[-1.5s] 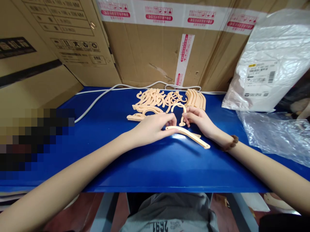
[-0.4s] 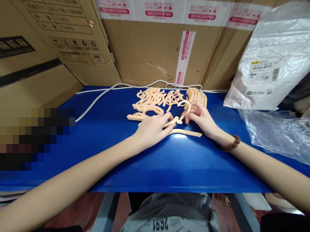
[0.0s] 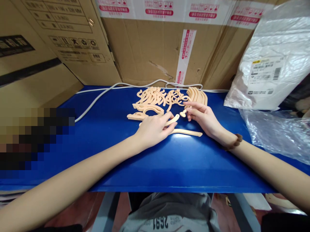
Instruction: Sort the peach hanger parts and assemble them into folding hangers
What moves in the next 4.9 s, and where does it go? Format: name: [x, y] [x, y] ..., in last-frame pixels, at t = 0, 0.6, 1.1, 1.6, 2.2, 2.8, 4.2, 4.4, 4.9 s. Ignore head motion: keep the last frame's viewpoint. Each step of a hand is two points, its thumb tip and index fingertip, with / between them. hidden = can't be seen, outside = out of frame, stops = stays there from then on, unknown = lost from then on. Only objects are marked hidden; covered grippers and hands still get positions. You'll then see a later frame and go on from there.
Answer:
peach large hanger hook: [187, 108] [187, 109] [187, 109] [187, 110] [188, 107] [188, 108] [166, 96] [172, 102] [174, 105]
peach curved hanger arm: [169, 123] [172, 121] [174, 122] [173, 122] [174, 122] [175, 125] hidden [162, 128] [160, 129]
peach curved hanger arm: [184, 131] [184, 131] [184, 131] [184, 131] [184, 131] [184, 131] [182, 122] [185, 120] [182, 122]
left hand: [174, 123]/[170, 123] [176, 122]/[172, 122] [178, 123]/[174, 123] [176, 123]/[172, 123] [176, 124]/[170, 121] [177, 127]/[170, 126] [172, 111]/[172, 120] [175, 116]/[173, 123] [175, 116]/[177, 113]
right hand: [187, 110]/[183, 104] [186, 112]/[183, 109] [186, 113]/[182, 111] [184, 115]/[181, 114] [183, 115]/[181, 116] [184, 116]/[183, 119] [184, 122]/[179, 124] [182, 122]/[183, 124] [180, 126]/[181, 127]

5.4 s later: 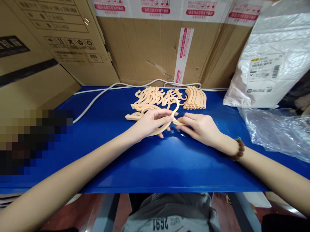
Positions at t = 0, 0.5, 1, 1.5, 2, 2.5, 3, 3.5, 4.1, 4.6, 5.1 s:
peach large hanger hook: [176, 106] [175, 110] [174, 103] [177, 107] [177, 105] [178, 107] [179, 108] [181, 115] [176, 105] [181, 105] [178, 111]
peach curved hanger arm: [158, 131] [162, 137] [157, 130] [157, 133] [159, 131] [161, 130] [155, 128] [154, 128] [165, 122] [179, 129] [179, 131]
peach curved hanger arm: [182, 124] [187, 118] [182, 123] [186, 124] [187, 126] [191, 126] [193, 126] [192, 122] [182, 103] [183, 99] [178, 105]
left hand: [176, 118]/[179, 116] [179, 127]/[179, 126] [174, 115]/[178, 116] [176, 119]/[181, 118] [175, 121]/[179, 119] [176, 121]/[179, 120] [178, 126]/[178, 123] [179, 132]/[174, 131] [178, 124]/[175, 119] [183, 133]/[180, 124] [177, 132]/[176, 129]
right hand: [179, 126]/[178, 125] [184, 120]/[181, 118] [180, 127]/[177, 124] [180, 128]/[177, 123] [179, 129]/[180, 127] [179, 129]/[182, 129] [178, 130]/[181, 129] [180, 132]/[187, 126] [186, 121]/[182, 110] [189, 112]/[187, 115] [188, 116]/[185, 117]

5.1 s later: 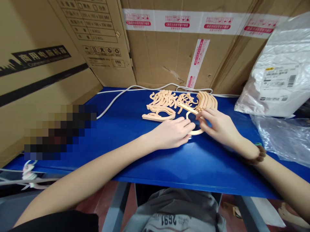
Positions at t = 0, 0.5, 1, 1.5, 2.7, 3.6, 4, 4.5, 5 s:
peach large hanger hook: [191, 115] [193, 121] hidden hidden [195, 123] [201, 114] [204, 116] stops
peach curved hanger arm: [191, 133] [193, 134] [197, 137] [196, 136] [193, 134] [195, 127] [195, 131] stops
peach curved hanger arm: [190, 110] [191, 117] [192, 121] [196, 121] [195, 121] [202, 110] [206, 113] [207, 113] [207, 110]
peach small hooked hanger extension: hidden hidden hidden hidden hidden [172, 98] [177, 119] [176, 126] [178, 130]
left hand: [190, 134]/[188, 132] [189, 134]/[191, 133] [190, 137]/[196, 135] [187, 131]/[196, 131] [187, 105]/[175, 107] [180, 105]/[178, 107] [182, 120]/[172, 127] [179, 127]/[177, 127] [182, 132]/[178, 134]
right hand: [200, 120]/[197, 121] [201, 125]/[199, 126] [204, 127]/[201, 127] [204, 125]/[202, 126] [192, 135]/[190, 133] [196, 129]/[192, 126] [195, 133]/[192, 133] [193, 134]/[191, 131] [194, 134]/[191, 129]

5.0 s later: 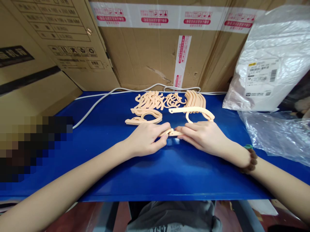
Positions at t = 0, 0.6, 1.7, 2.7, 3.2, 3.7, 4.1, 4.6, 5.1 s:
left hand: [167, 135]/[164, 138] [173, 138]/[161, 137] [172, 139]/[159, 138] [172, 141]/[158, 135] [172, 140]/[158, 138] [172, 138]/[159, 139] [172, 139]/[158, 135] [172, 140]/[159, 139] [173, 142]/[158, 140]
right hand: [180, 136]/[178, 131] [180, 138]/[177, 133] [179, 139]/[177, 137] [178, 141]/[175, 141] [179, 140]/[175, 136] stops

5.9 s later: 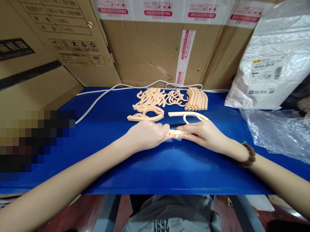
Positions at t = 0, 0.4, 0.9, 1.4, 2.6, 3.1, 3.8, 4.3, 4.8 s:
peach curved hanger arm: [189, 113] [189, 113] [189, 113] [188, 114] [190, 113] [190, 113] [189, 113] [190, 111] [184, 110]
left hand: [174, 136]/[159, 133] [176, 139]/[159, 135] [178, 142]/[160, 138] [177, 137]/[159, 134] [173, 135]/[162, 133] [172, 134]/[162, 133] [173, 138]/[162, 135] stops
right hand: [181, 136]/[173, 132] [181, 137]/[174, 133] [182, 137]/[175, 132] [180, 137]/[173, 133] [181, 137]/[176, 132] [180, 136]/[175, 132] [181, 136]/[176, 132] [181, 134]/[175, 131] [181, 133]/[181, 129]

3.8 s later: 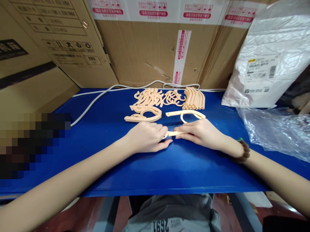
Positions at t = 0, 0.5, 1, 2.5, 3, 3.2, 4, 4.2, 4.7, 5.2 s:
peach large hanger hook: [185, 114] [186, 112] [181, 112] [182, 110] [185, 106] [187, 105] [188, 105] [188, 106] [188, 106] [184, 111]
peach curved hanger arm: [181, 133] [181, 132] [179, 131] [181, 130] [181, 131] [181, 130] [181, 128] [181, 127] [181, 127] [180, 129]
peach curved hanger arm: [186, 112] [187, 111] [181, 109] [183, 107] [187, 102] [189, 100] [190, 100] [190, 100] [190, 101] [186, 107]
peach small hooked hanger extension: [165, 135] [163, 135] [162, 136] hidden [152, 111] [171, 112] [180, 123] [181, 122] [179, 125] [178, 128]
left hand: [171, 138]/[160, 135] [171, 137]/[159, 135] [171, 136]/[159, 134] [161, 131]/[157, 132] [161, 129]/[165, 131] [160, 124]/[166, 128] [168, 129]/[167, 125] [167, 126]/[168, 121] [167, 126]/[169, 121] [164, 122]/[170, 117]
right hand: [178, 136]/[173, 132] [178, 134]/[173, 130] [178, 133]/[178, 129] [188, 113]/[186, 114] [191, 111]/[187, 108] [192, 111]/[189, 107] [192, 112]/[192, 112] [193, 113]/[192, 112] [192, 114]/[191, 113] [191, 119]/[189, 118]

